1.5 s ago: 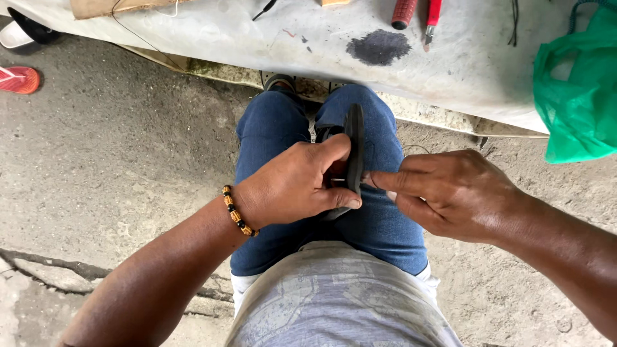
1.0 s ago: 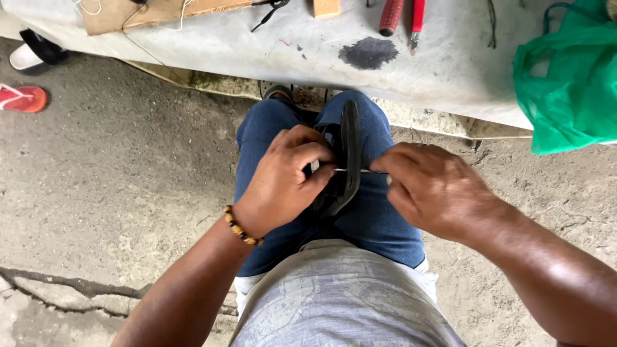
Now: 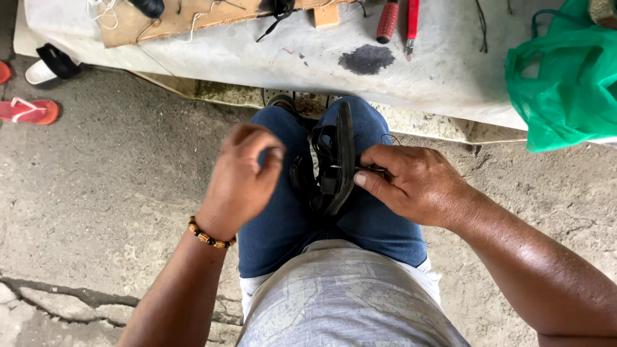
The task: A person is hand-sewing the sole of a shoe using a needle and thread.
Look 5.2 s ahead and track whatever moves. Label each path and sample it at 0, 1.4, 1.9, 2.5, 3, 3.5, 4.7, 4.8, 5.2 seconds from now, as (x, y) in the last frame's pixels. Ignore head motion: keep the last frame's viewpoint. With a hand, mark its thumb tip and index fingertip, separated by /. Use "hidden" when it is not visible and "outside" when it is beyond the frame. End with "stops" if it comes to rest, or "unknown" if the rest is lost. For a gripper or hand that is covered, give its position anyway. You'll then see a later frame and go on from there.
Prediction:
black strap sandal: (337, 162) (342, 164) (345, 163) (339, 164) (337, 161) (325, 160) stops
sewing awl: (372, 170) (372, 172) (374, 172) (369, 170) (381, 161) (369, 180) (363, 171) (363, 172) (419, 185)
thin black sewing thread: (391, 137) (386, 138) (388, 137) hidden hidden (361, 158) (399, 136) (400, 136) (364, 159)
left hand: (282, 154)/(287, 154) (324, 171)/(324, 171) (331, 175)/(330, 176) (325, 179)/(320, 172) (325, 171)/(324, 170) (329, 183)/(315, 160) (285, 188)/(310, 155) (285, 188)/(310, 155) (276, 193)/(306, 160)
right hand: (360, 169)/(360, 165) (361, 172)/(360, 167) (361, 174)/(363, 169) (352, 179)/(359, 169) (346, 177)/(390, 171) (373, 181)/(359, 199) (370, 174)/(356, 166) (369, 174)/(355, 165) (427, 175)/(399, 167)

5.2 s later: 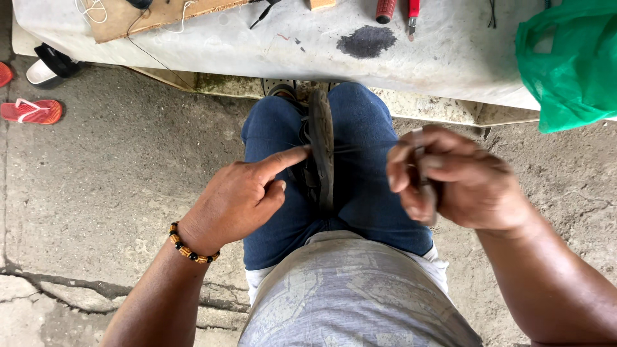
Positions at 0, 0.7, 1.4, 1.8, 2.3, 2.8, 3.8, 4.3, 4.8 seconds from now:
black strap sandal: (322, 151) (320, 154) (319, 151) (318, 151) (317, 150) (321, 147) (341, 144) (335, 151) (336, 150)
sewing awl: (422, 173) (356, 156) (349, 152) (391, 159) (372, 180) (365, 176) (368, 160) (363, 160) (377, 159)
left hand: (276, 186)/(306, 151) (309, 179)/(300, 174) (309, 171)/(277, 170) (282, 159)/(271, 141) (321, 181)/(302, 158) (324, 185)/(310, 161) (309, 159)/(310, 157) (315, 169)/(317, 161) (328, 164)/(331, 156)
right hand: (431, 163)/(402, 155) (345, 164)/(351, 164) (342, 163)/(360, 177) (396, 167)/(373, 159) (382, 188)/(362, 166) (385, 186)/(360, 170) (391, 172)/(370, 156) (355, 170)/(364, 163) (352, 162)/(389, 167)

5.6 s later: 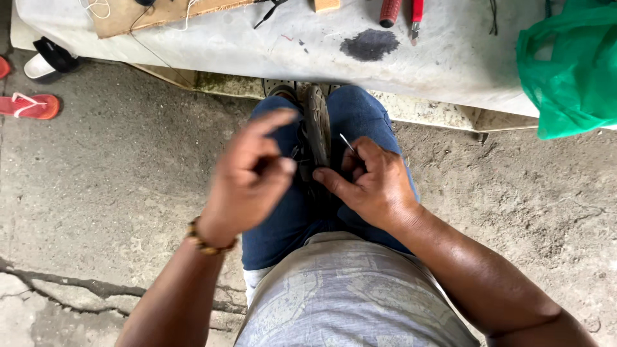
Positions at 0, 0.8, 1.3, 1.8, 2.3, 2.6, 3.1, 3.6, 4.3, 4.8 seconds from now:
black strap sandal: (318, 147) (318, 154) (318, 154) (318, 154) (318, 154) (318, 154) (321, 145) (331, 148) (344, 140) (354, 119)
sewing awl: (353, 149) (361, 160) (362, 165) (495, 175) (355, 164) (414, 204) (357, 167) (409, 153) (430, 136) (405, 127)
thin black sewing thread: hidden (288, 145) (290, 145) (423, 122) (403, 159) (389, 185) hidden hidden hidden hidden
left hand: (289, 160)/(284, 111) (266, 158)/(269, 139) (269, 161)/(274, 143) (271, 172)/(249, 187) (264, 181)/(226, 206) (265, 194)/(252, 214) (316, 168)/(291, 163) (337, 197)/(320, 170) (354, 126)/(348, 107) (359, 109)/(354, 99)
right hand: (317, 175)/(348, 169) (368, 157)/(358, 153) (367, 166)/(358, 161) (553, 143)/(518, 101) (343, 169)/(345, 173) (412, 180)/(417, 195) (328, 175)/(360, 175) (382, 145)/(370, 149) (429, 133)/(414, 121) (414, 133)/(394, 126)

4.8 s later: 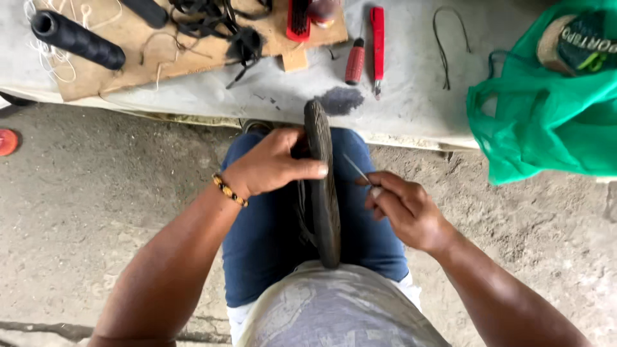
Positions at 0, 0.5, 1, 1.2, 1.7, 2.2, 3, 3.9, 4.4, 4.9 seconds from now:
black strap sandal: (323, 183) (313, 182) (314, 179) (325, 178) (328, 170) (319, 170) (324, 185) (300, 188) (300, 188) (294, 186)
sewing awl: (370, 184) (369, 165) (370, 161) (378, 155) (372, 159) (360, 150) (363, 151) (323, 166) (324, 165) (336, 158)
left hand: (327, 174)/(322, 161) (317, 165)/(307, 144) (315, 165)/(309, 147) (336, 174)/(322, 146) (348, 178)/(330, 144) (332, 167)/(302, 137) (329, 175)/(321, 129) (265, 181)/(270, 178) (289, 170)/(298, 161) (297, 178)/(295, 135)
right hand: (378, 191)/(361, 181) (380, 167)/(359, 147) (380, 171)/(357, 152) (402, 165)/(370, 150) (400, 169)/(368, 154) (383, 160)/(355, 147) (371, 150)/(354, 144) (324, 170)/(327, 169) (322, 166)/(325, 169) (312, 171)/(336, 175)

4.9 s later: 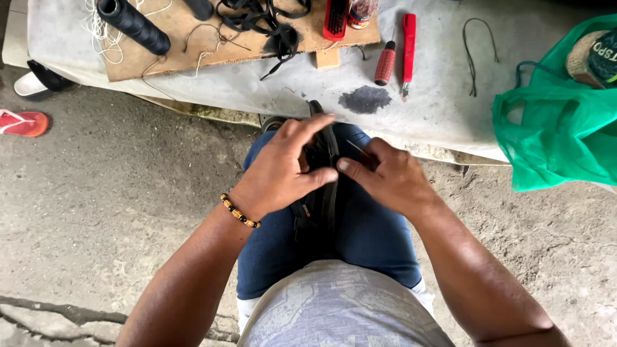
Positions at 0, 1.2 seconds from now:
sewing awl: (364, 152) (351, 155)
left hand: (328, 167)/(330, 125) (304, 142)/(305, 143)
right hand: (340, 163)/(362, 170) (321, 177)/(345, 170)

